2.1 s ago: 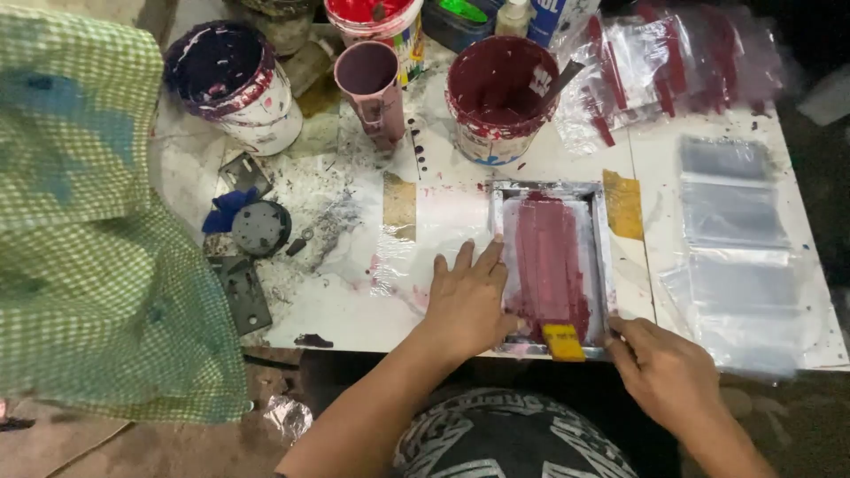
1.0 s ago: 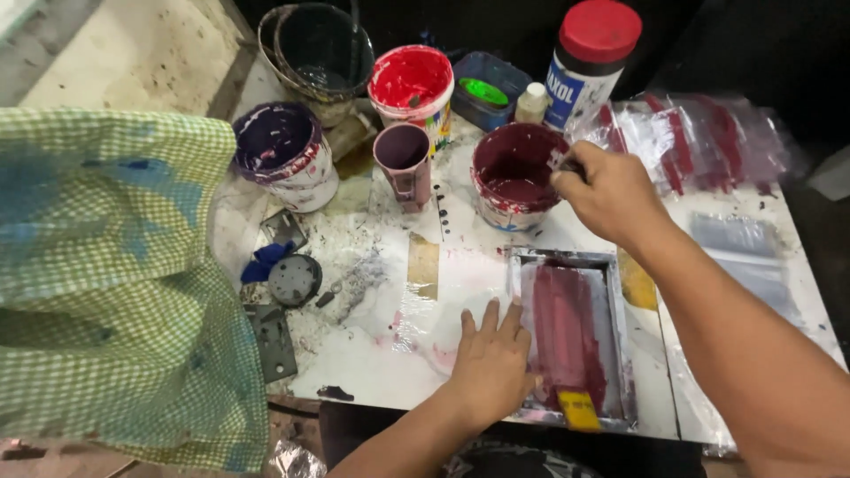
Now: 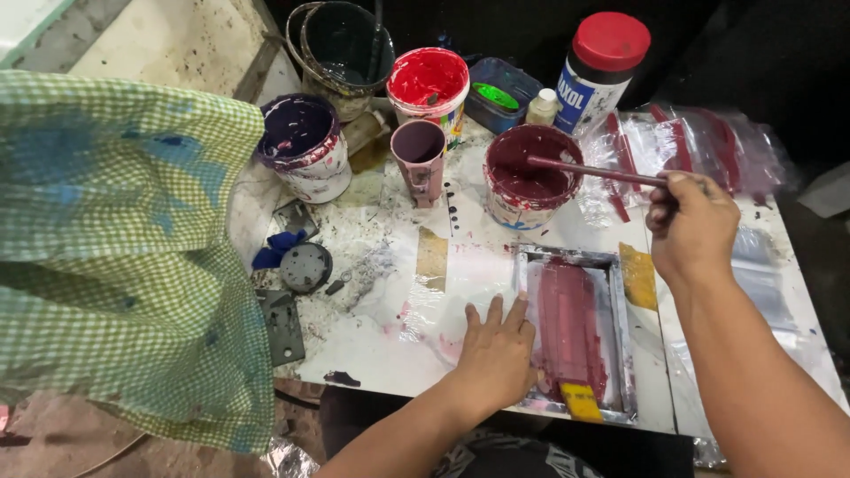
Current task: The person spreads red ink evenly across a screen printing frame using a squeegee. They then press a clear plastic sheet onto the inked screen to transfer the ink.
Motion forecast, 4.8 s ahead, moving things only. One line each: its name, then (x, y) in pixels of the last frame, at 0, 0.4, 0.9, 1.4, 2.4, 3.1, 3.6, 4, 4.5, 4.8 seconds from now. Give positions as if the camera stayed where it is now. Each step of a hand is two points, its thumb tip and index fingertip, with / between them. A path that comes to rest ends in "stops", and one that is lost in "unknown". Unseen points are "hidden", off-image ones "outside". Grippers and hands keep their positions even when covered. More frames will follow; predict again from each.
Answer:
ink-covered stirring stick: (604, 173) (613, 176) (604, 185) (604, 182) (603, 185) (602, 191) (648, 224) (632, 319) stops
right hand: (669, 181)/(671, 180) (673, 203)/(680, 200) (659, 209)/(668, 211) (656, 214)/(662, 216) (643, 217)/(641, 207) (646, 217)/(647, 209) (700, 271)/(706, 259) (693, 358)/(693, 346) (681, 361)/(680, 348) (680, 357)/(681, 346)

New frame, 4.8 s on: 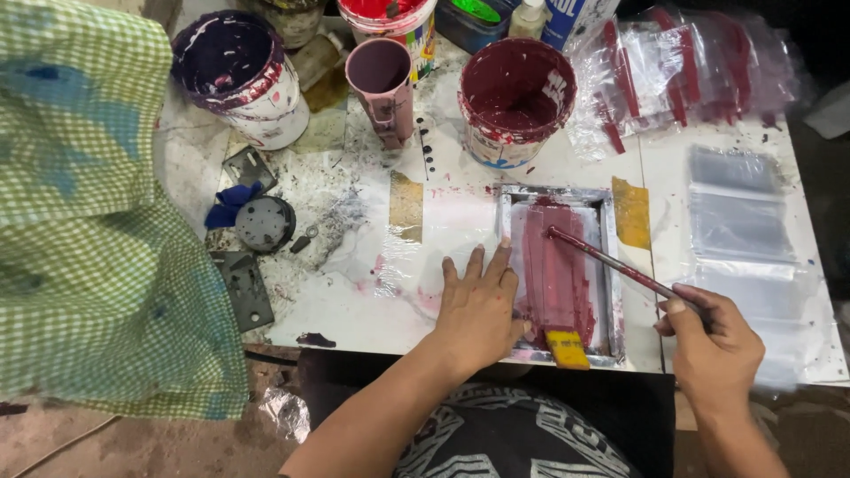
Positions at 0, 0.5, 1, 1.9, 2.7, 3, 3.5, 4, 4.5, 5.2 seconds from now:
ink-covered stirring stick: (624, 270) (626, 265) (641, 258) (635, 261) (650, 181) (588, 93) (553, 107) stops
small yellow squeegee: (567, 348) (567, 348) (567, 348) (567, 348) (567, 348) (567, 348) (567, 348) (561, 340) (576, 252) (558, 217)
left hand: (525, 325)/(510, 275) (527, 326)/(511, 275) (526, 326)/(512, 276) (526, 326)/(512, 276) (529, 327)/(512, 275) (529, 327)/(514, 275) (527, 325)/(512, 276) (529, 323)/(511, 273) (534, 334)/(514, 275) (529, 356)/(511, 276)
right hand: (676, 301)/(677, 289) (686, 302)/(684, 291) (690, 307)/(690, 302) (705, 289)/(698, 299) (708, 221)/(693, 228) (666, 94)/(649, 99) (600, 244)/(601, 217) (568, 357)/(564, 339) (591, 259)/(590, 253) (566, 223)/(563, 215)

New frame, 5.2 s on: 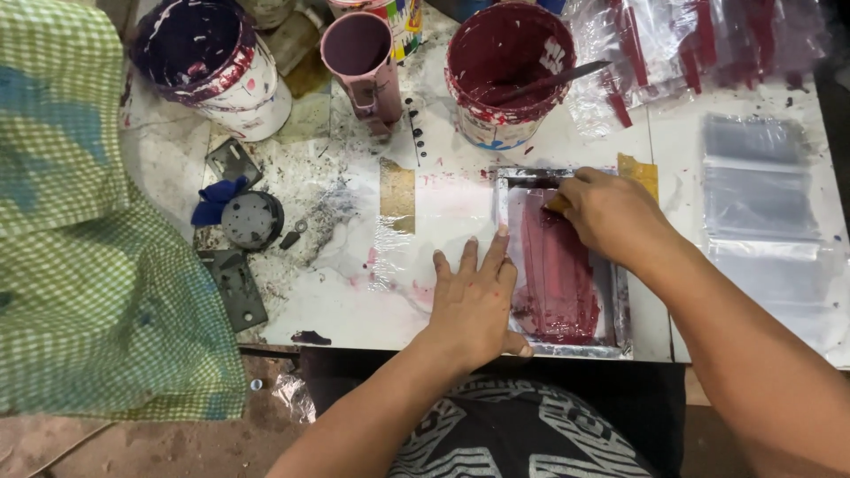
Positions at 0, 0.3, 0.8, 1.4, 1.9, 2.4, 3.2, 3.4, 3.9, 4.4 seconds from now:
small yellow squeegee: (558, 202) (551, 213) (557, 281) (554, 287) (573, 213) (553, 206) (551, 239) (556, 324) (559, 204) (550, 205)
right hand: (566, 209)/(563, 199) (561, 218)/(557, 213) (570, 286)/(569, 281) (570, 298)/(563, 294) (584, 223)/(570, 206) (558, 210)/(557, 203) (562, 248)/(557, 240) (576, 350)/(551, 322) (561, 207)/(561, 201) (557, 207)/(557, 201)

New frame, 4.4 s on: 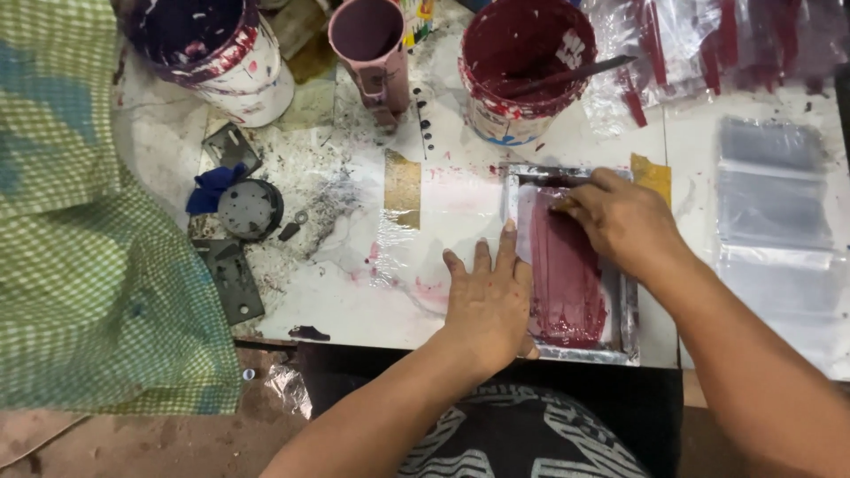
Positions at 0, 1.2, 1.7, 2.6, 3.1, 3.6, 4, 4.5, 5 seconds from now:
small yellow squeegee: (563, 204) (582, 230) (571, 198) (567, 336) (577, 217) (565, 202) (562, 190) (562, 340) (567, 342)
right hand: (570, 207)/(570, 201) (595, 234)/(588, 220) (575, 200)/(577, 195) (584, 348)/(566, 327) (587, 217)/(584, 210) (569, 208)/(570, 199) (567, 193)/(567, 187) (578, 356)/(562, 344) (570, 360)/(563, 343)

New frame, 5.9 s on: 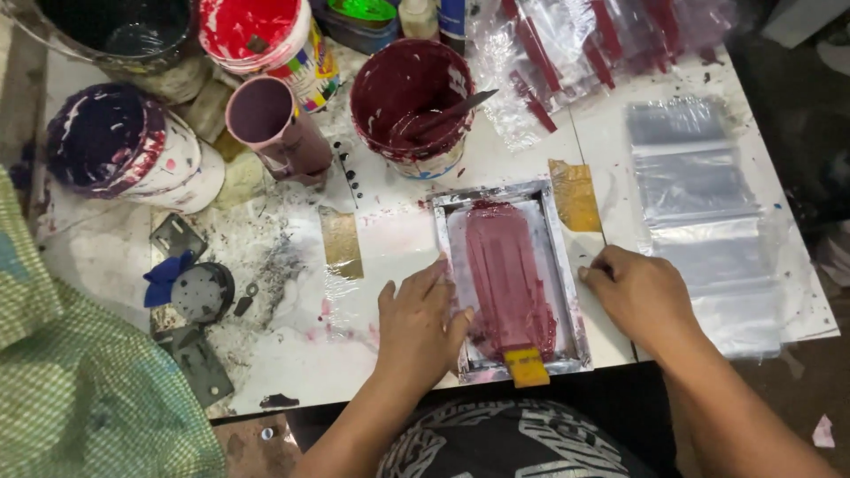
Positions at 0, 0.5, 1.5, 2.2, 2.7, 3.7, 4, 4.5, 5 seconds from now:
small yellow squeegee: (526, 366) (526, 366) (526, 366) (526, 366) (526, 366) (511, 375) (507, 374) (460, 385) (444, 386)
metal screen printing frame: (510, 280) (510, 279) (510, 280) (511, 279) (511, 281) (512, 278) (499, 281) (440, 295) (423, 299)
left hand: (466, 315)/(455, 293) (460, 279)/(441, 293) (455, 279)/(441, 300) (453, 280)/(440, 300) (454, 284)/(442, 290) (449, 277)/(438, 284) (437, 283)/(426, 288) (385, 301)/(374, 317) (366, 310)/(355, 325)
right hand: (585, 269)/(595, 281) (581, 267)/(596, 281) (583, 265)/(596, 274) (584, 264)/(598, 275) (587, 268)/(597, 275) (586, 272)/(596, 276) (587, 271)/(595, 276) (595, 266)/(597, 274) (587, 310)/(568, 287)

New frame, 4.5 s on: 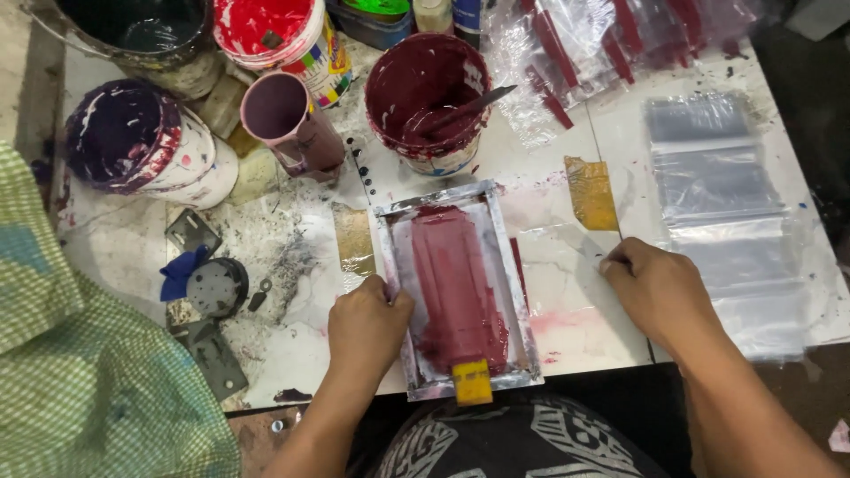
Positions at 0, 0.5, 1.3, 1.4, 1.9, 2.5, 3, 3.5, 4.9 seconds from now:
metal screen printing frame: (452, 291) (434, 295) (457, 287) stops
left hand: (396, 296)/(385, 312) (377, 305)/(366, 320) (400, 295)/(389, 303) stops
right hand: (610, 264)/(612, 271) (601, 308)/(581, 284) (589, 315)/(579, 296) (566, 340)/(562, 334) (533, 372)/(537, 362) (538, 368)/(540, 360) stops

